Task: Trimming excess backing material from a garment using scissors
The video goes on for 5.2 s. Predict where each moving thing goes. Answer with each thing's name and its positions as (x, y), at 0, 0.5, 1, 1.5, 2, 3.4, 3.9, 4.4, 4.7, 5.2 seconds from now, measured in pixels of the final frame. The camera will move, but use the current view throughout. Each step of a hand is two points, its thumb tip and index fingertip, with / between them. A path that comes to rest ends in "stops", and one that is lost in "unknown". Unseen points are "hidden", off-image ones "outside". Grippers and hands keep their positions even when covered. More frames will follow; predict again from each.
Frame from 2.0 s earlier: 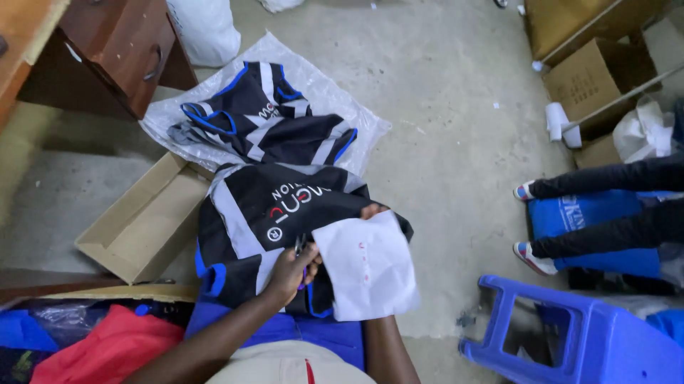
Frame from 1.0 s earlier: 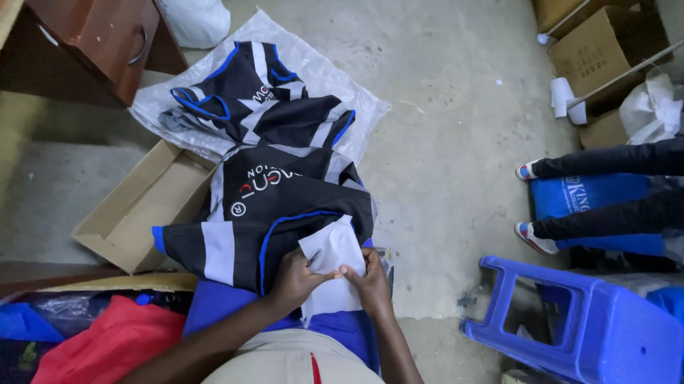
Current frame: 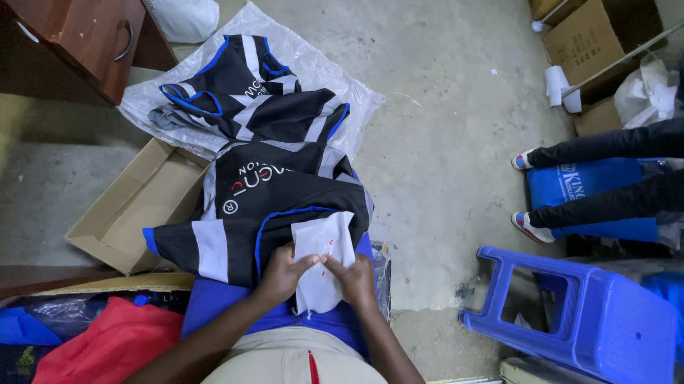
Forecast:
black vest with grey stripes and blue trim: (273, 206) (262, 209) (254, 204) (259, 205) (263, 206) (257, 196) stops
large black-handled scissors: hidden hidden outside outside outside (302, 245) (310, 215) (309, 212) (285, 210) (301, 200)
small purple thread snips: hidden hidden (305, 253) (128, 266) outside outside hidden hidden hidden hidden
small white backing piece: (322, 256) (319, 258) (295, 271) (296, 263) (298, 256) (244, 298) (244, 298) (244, 298) (244, 298) (307, 282)
left hand: (331, 250)/(311, 264) (323, 257)/(320, 244) (326, 255)/(327, 238) (227, 211)/(212, 194) outside (289, 272)/(315, 248) (268, 271)/(264, 223) (287, 241)/(274, 230) (278, 237)/(269, 219) (312, 237)/(302, 223)
right hand: (320, 259)/(335, 273) (333, 258)/(339, 260) (322, 267)/(328, 257) unknown

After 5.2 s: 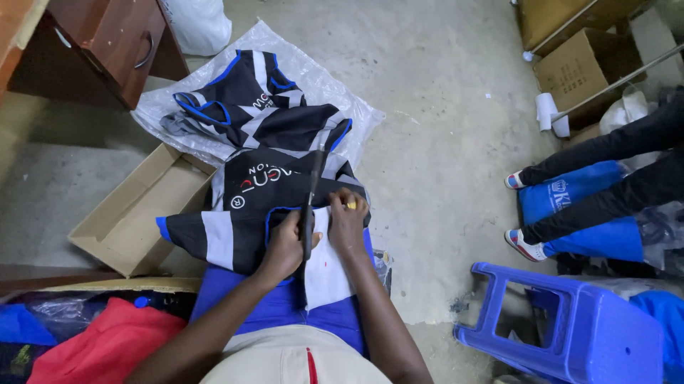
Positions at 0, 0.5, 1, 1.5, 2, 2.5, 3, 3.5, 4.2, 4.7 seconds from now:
black vest with grey stripes and blue trim: (273, 199) (272, 198) (274, 193) (279, 199) (284, 189) (271, 185) (262, 181) (266, 185) (269, 180) (277, 166)
large black-handled scissors: (312, 201) (337, 203) (356, 190) (309, 227) (301, 294) (290, 293) (289, 274) (297, 253) (298, 227) (292, 151)
small white backing piece: (326, 267) (349, 249) (344, 244) (367, 217) (384, 190) (357, 177) (322, 187) (313, 187) (314, 201) (318, 245)
left hand: (321, 237)/(312, 223) (333, 237)/(335, 223) (331, 220)/(334, 207) (296, 276)/(291, 279) (264, 332)/(254, 343) (268, 337)/(250, 343) (280, 317)/(273, 328) (296, 301)/(299, 305) (306, 264)/(303, 275) (299, 192)/(288, 171)
right hand: (335, 209)/(333, 202) (297, 271)/(319, 261) (335, 260)/(338, 279) (373, 230)/(362, 231) (381, 205)/(367, 209) (361, 192)/(361, 213) (337, 216)/(333, 232) (326, 232)/(323, 245) (328, 248)/(330, 264) (343, 267)/(339, 265)

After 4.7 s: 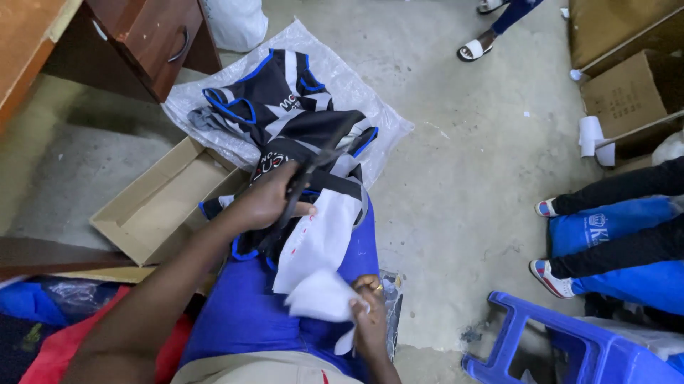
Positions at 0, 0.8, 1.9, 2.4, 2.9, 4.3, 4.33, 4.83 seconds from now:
black vest with grey stripes and blue trim: (294, 181) (291, 209) (288, 211) (303, 225) (307, 219) (304, 223) stops
large black-handled scissors: (310, 171) (285, 181) (333, 245) (293, 299) (332, 273) (262, 286) (262, 284) (279, 284)
small white backing piece: (324, 293) (363, 247) (376, 258) (394, 288) (394, 291) (364, 309) (361, 309) (347, 322)
left hand: (314, 214)/(304, 190) (320, 241)/(303, 232) (338, 273)/(331, 262) (255, 323)/(257, 315) (308, 290)/(297, 284) (217, 287)/(220, 287) (217, 291)/(215, 292) (233, 287)/(215, 291)
right hand: (352, 297)/(347, 295) (374, 266)/(375, 256) (340, 258)/(341, 266) (386, 278)/(376, 297) (376, 283)/(373, 279) (343, 302)/(346, 292) (339, 305)/(343, 293) (306, 358)/(309, 318)

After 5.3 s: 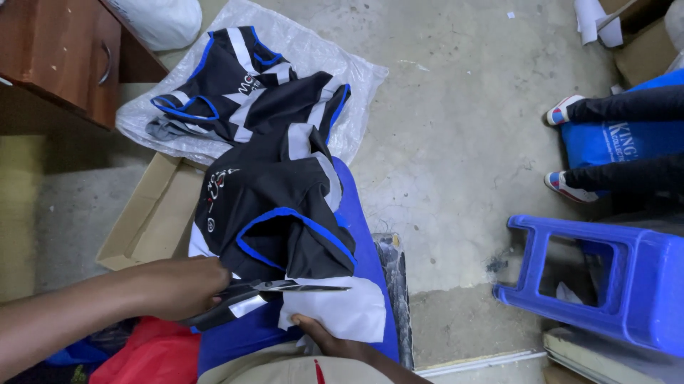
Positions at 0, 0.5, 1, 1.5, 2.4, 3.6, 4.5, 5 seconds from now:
black vest with grey stripes and blue trim: (269, 219) (267, 215) (265, 212) (264, 209) (259, 208) (259, 208) (219, 192) (240, 204)
large black-handled scissors: (264, 286) (280, 281) (282, 283) (284, 280) (282, 287) (197, 235) (131, 191) (259, 178)
small white backing piece: (337, 308) (329, 309) (327, 303) (325, 297) (310, 310) (233, 298) (158, 250) (158, 250)
left hand: (213, 300)/(196, 310) (238, 295)/(252, 272) (237, 296)/(220, 305) (245, 301)/(227, 305) (246, 315)/(233, 327) (213, 256)/(209, 244) (154, 194)/(141, 199) (249, 196)/(240, 192)
right hand: (307, 358)/(294, 320) (281, 375)/(295, 336) unknown

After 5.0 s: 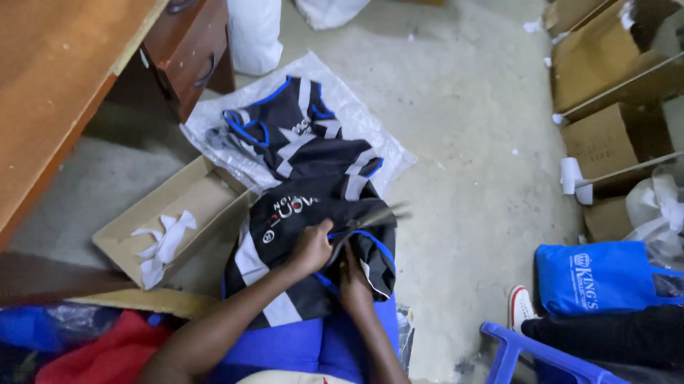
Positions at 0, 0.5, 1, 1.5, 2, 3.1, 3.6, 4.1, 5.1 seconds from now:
black vest with grey stripes and blue trim: (310, 240) (360, 301) (366, 309) (329, 281) (319, 268) (326, 241) (280, 290) (281, 282) (293, 300)
large black-handled scissors: (351, 229) (409, 350) (380, 293) (343, 219) (404, 274) (288, 283) (347, 220) (349, 209) (324, 226)
large white embroidered backing sheet: hidden hidden hidden (432, 315) (423, 278) (389, 314) (385, 286) (385, 283) (399, 279)
left hand: (334, 241)/(328, 234) outside (386, 359)/(377, 344) (346, 248)/(332, 238) (393, 304)/(386, 293) (314, 332)/(305, 324) (348, 253)/(322, 207) (335, 227)/(331, 220) (324, 264)/(310, 252)
right hand: (341, 262)/(345, 239) (378, 287)/(372, 284) (402, 355)/(389, 354) (450, 329)/(456, 316) (468, 285)/(461, 281) (469, 323)/(464, 300) (455, 302)/(451, 287) (454, 311)/(454, 296) (411, 300)/(406, 293)

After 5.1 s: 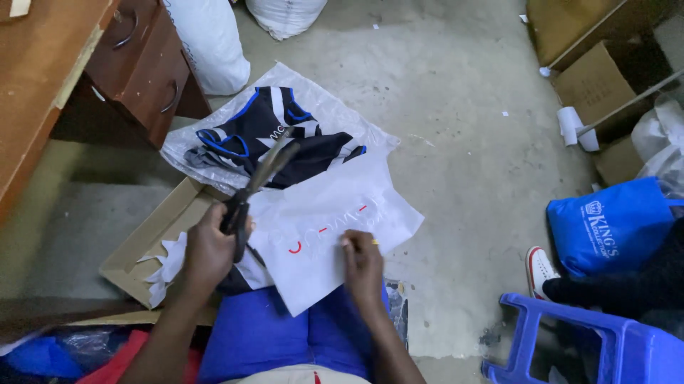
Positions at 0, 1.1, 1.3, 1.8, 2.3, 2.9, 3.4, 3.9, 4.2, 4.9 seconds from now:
black vest with grey stripes and blue trim: (244, 272) (293, 229) (305, 230) (284, 223) (289, 223) (271, 199) (265, 210) (263, 206) (264, 206) (258, 201)
large black-handled scissors: (246, 193) (321, 95) (330, 117) (296, 101) (357, 120) (260, 299) (254, 335) (272, 304) (279, 293) (279, 260)
large white embroidered backing sheet: (331, 226) (346, 235) (361, 230) (332, 222) (335, 237) (316, 215) (307, 224) (307, 228) (309, 228) (301, 217)
left hand: (254, 226)/(241, 220) (331, 146)/(320, 145) (327, 162)/(327, 155) (307, 149)/(295, 138) (345, 143)/(332, 143) (241, 336)/(239, 348) outside (268, 365)/(257, 374) (278, 338)/(284, 350) (285, 307)/(291, 319)
right hand: (349, 243)/(345, 238) (353, 285)/(346, 296) (382, 282)/(380, 301) (335, 293)/(334, 310) (315, 285)/(314, 287) (311, 254)/(306, 250) (297, 260)/(292, 250) (291, 269)/(284, 270) (293, 271)/(287, 278) (292, 271)/(284, 272)

